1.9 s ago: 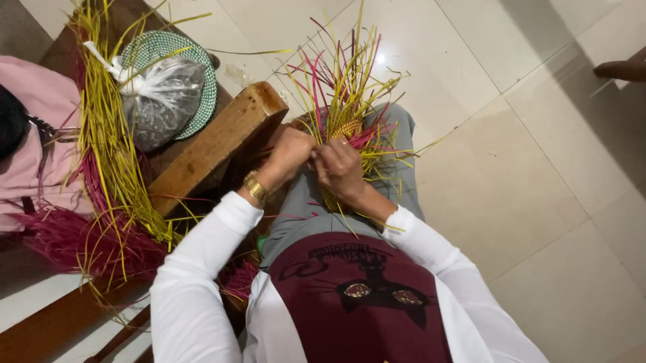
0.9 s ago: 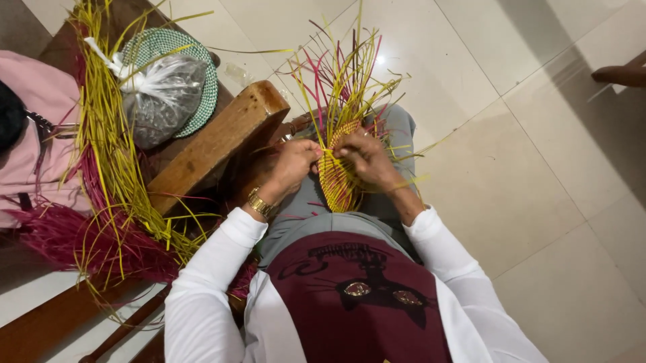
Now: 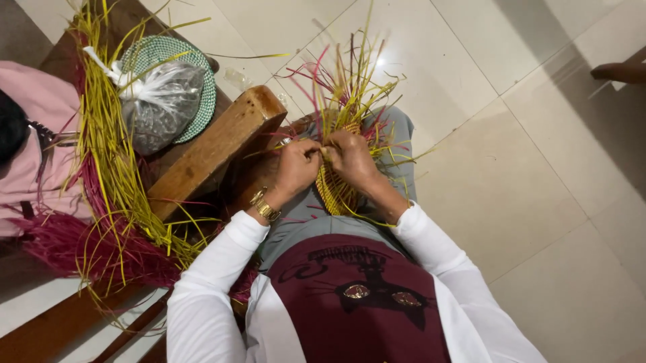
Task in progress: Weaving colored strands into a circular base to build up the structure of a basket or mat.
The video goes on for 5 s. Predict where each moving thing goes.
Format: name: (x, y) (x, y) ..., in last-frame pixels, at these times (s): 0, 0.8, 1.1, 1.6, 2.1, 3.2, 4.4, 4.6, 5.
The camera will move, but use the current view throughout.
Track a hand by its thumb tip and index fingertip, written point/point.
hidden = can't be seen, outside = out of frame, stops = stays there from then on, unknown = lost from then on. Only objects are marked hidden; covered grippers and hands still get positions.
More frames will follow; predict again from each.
left hand: (318, 153)/(324, 149) (320, 153)/(326, 151) (314, 152)/(319, 150) (322, 144)/(319, 146) (309, 167)/(314, 161) (309, 155)/(312, 157) (309, 142)/(309, 145) (312, 144)/(315, 150) (316, 155)/(320, 156)
right hand: (329, 147)/(325, 145) (334, 141)/(329, 145) (328, 139)/(327, 142) (324, 165)/(323, 165) (319, 163)/(313, 157) (314, 161)/(311, 152) (310, 153)/(312, 150) (328, 146)/(336, 152) (325, 151)/(323, 154)

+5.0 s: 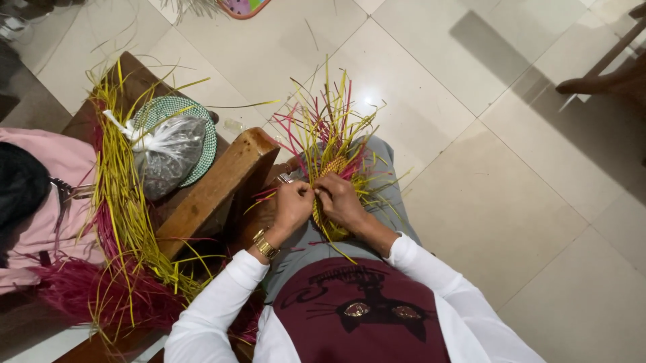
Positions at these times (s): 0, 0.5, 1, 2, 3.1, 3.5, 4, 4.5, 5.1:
left hand: (310, 192)/(313, 193) (310, 194)/(314, 194) (308, 190)/(312, 189) (309, 186)/(313, 184) (315, 195)/(317, 193) (313, 194)/(315, 197) (317, 191)/(315, 189) (319, 190)/(318, 191) (317, 195)/(324, 177)
right hand: (317, 188)/(315, 190) (312, 191)/(310, 188) (318, 193)/(313, 188) (316, 200)/(313, 196) (318, 191)/(318, 187) (322, 195)/(320, 196) (322, 197)/(321, 194) (321, 204)/(319, 208) (323, 195)/(319, 194)

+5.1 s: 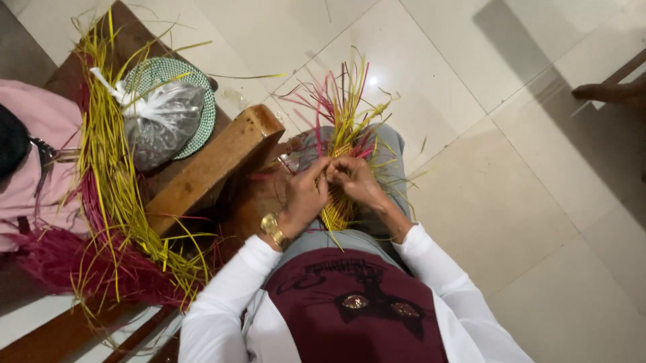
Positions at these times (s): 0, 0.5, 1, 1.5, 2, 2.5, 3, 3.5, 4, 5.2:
left hand: (323, 176)/(333, 158) (304, 178)/(314, 176) (314, 164)/(319, 172) (318, 163)/(314, 172) (322, 167)/(324, 172) (317, 168)/(322, 170) (315, 168)/(323, 167) (321, 175)/(322, 173) (317, 168)/(321, 169) (322, 171)/(320, 173)
right hand: (329, 176)/(325, 174) (294, 197)/(292, 197) (321, 163)/(322, 163) (314, 177)/(321, 175) (336, 163)/(343, 168) (334, 159)/(329, 158) (322, 169)/(320, 169) (323, 162)/(321, 164) (329, 177)/(327, 178) (324, 192)/(324, 192)

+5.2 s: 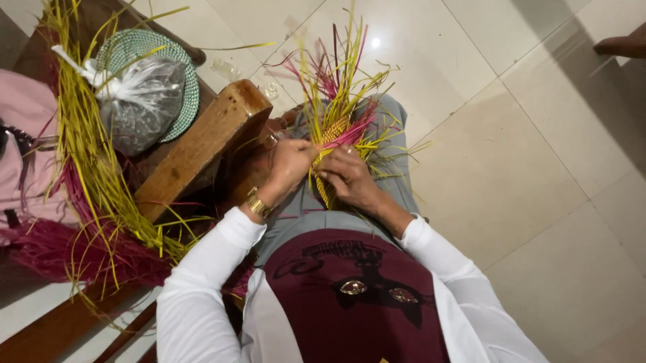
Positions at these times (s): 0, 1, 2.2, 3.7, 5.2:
left hand: (317, 148)/(315, 149) (311, 164)/(305, 158) (308, 169)/(311, 166) (302, 157)/(304, 163) (306, 155)/(309, 156)
right hand: (318, 172)/(319, 172) (310, 165)/(307, 160) (312, 168)/(309, 161) (317, 165)/(315, 148) (308, 153)/(311, 154)

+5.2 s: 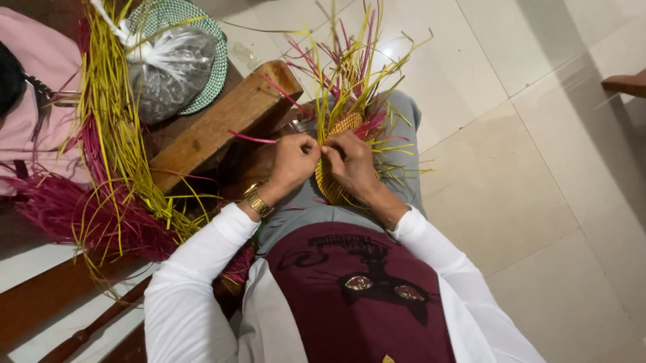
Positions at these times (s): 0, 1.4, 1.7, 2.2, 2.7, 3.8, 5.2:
left hand: (319, 149)/(321, 151) (320, 151)/(324, 153) (316, 148)/(321, 146) (318, 150)/(319, 155) (320, 154)/(321, 153) (318, 142)/(321, 142) (318, 135)/(316, 141)
right hand: (323, 147)/(326, 149) (332, 142)/(327, 144) (328, 151)/(326, 145) (329, 157)/(327, 164) (325, 155)/(323, 151) (321, 149)/(320, 144) (316, 143)/(320, 145)

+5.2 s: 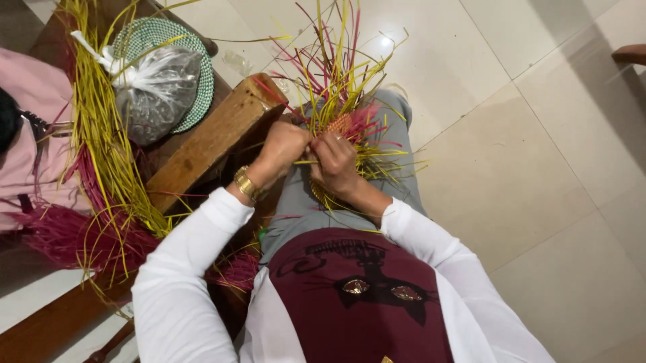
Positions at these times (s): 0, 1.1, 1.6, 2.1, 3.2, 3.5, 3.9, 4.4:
left hand: (311, 136)/(310, 142) (307, 153)/(314, 151) (311, 149)/(316, 148) (311, 150)/(316, 148) (318, 147)/(319, 149) stops
right hand: (308, 145)/(311, 147) (317, 148)/(319, 144) (316, 154)/(314, 142) (319, 139)/(314, 136) (321, 146)/(318, 143) (316, 173)/(315, 175) (321, 150)/(313, 141) (284, 182)/(284, 184)

